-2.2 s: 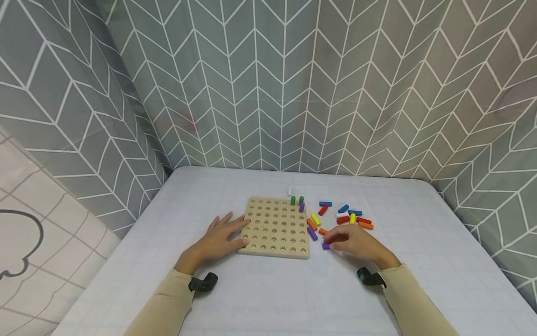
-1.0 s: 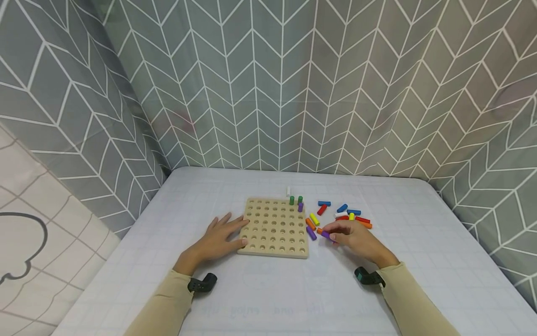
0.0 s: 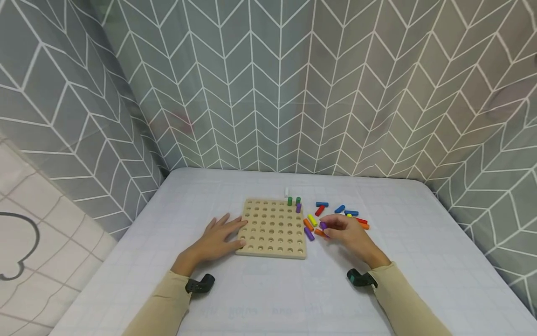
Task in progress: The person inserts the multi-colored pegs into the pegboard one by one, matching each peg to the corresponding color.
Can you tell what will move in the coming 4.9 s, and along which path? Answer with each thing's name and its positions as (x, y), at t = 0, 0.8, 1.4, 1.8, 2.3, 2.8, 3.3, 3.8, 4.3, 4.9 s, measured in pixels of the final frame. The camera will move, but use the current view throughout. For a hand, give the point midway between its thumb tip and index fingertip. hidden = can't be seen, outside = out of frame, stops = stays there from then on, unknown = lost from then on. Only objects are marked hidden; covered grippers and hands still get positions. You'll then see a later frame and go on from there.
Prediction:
purple peg: (323, 226) (315, 213) (308, 201) (306, 197) (300, 198) (296, 200) (292, 204) (291, 206) stops
right hand: (321, 228) (314, 212) (307, 198) (305, 194) (300, 194) (295, 197) (291, 201) (289, 203) stops

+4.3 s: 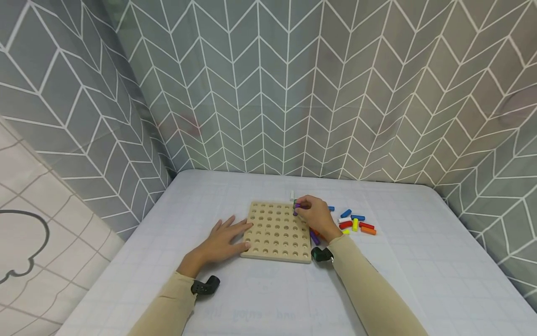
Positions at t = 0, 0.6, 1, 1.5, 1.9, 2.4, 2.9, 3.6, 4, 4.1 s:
right hand: (294, 208) (294, 209) (294, 209) (297, 208) (305, 206) (314, 208) (323, 218) (329, 232) (326, 236) (325, 237)

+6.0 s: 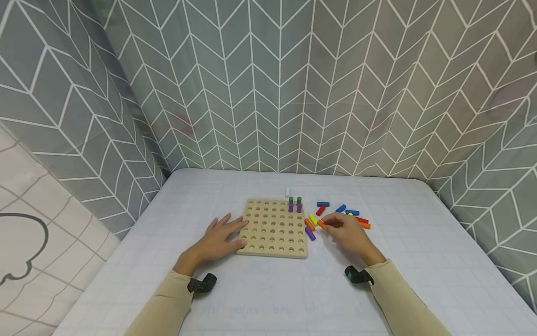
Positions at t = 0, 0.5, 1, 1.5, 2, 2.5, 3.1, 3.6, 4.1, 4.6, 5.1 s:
orange peg: (322, 225) (322, 220) (320, 218) (314, 214) (309, 210) (304, 209) (302, 212) stops
right hand: (322, 227) (322, 220) (319, 215) (313, 211) (308, 208) (304, 206) (301, 209) (300, 211) (300, 210) (299, 211) (304, 211)

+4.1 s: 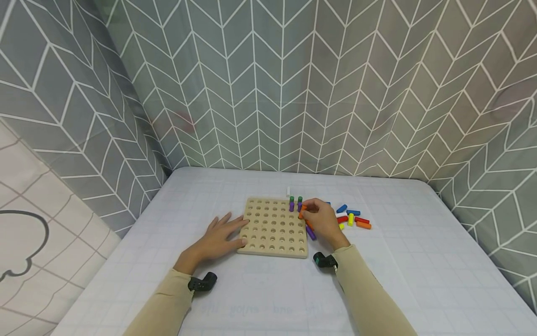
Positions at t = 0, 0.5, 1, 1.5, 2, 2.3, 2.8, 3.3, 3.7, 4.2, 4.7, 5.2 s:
orange peg: (363, 225) (363, 225) (363, 225) (363, 225) (363, 225) (363, 225) (363, 225) (360, 225) (360, 225) (361, 219) (358, 215) (354, 211)
right hand: (301, 210) (300, 211) (305, 211) (333, 214) (358, 217) (372, 217) (370, 223) (365, 230) (364, 229) (364, 222) (363, 216) (356, 214)

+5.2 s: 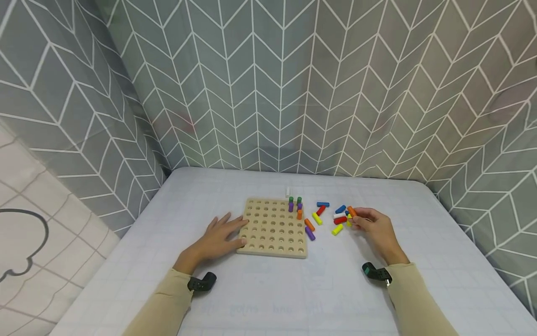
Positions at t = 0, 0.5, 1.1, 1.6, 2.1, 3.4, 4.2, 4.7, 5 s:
orange peg: (352, 212) (347, 212) (341, 208) (332, 204) (323, 202) (300, 203) (292, 211) stops
right hand: (355, 214) (348, 212) (341, 206) (332, 203) (322, 202) (299, 202) (291, 209) stops

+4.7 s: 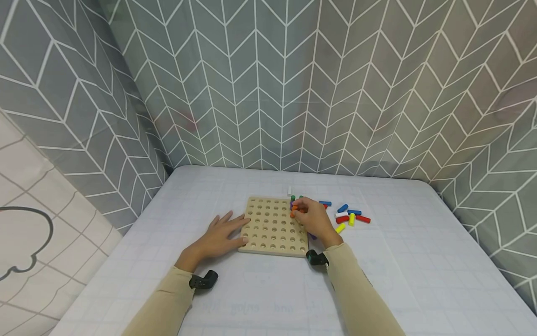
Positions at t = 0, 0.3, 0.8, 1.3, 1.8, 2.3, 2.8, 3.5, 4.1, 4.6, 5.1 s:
purple peg: (314, 237) (314, 237) (314, 237) (314, 237) (314, 237) (314, 237) (314, 237) (314, 237) (311, 231) (313, 233) (319, 221)
right hand: (291, 210) (291, 210) (291, 210) (292, 211) (304, 207) (313, 215) (315, 222) (313, 229) (309, 234) (312, 235) (316, 222)

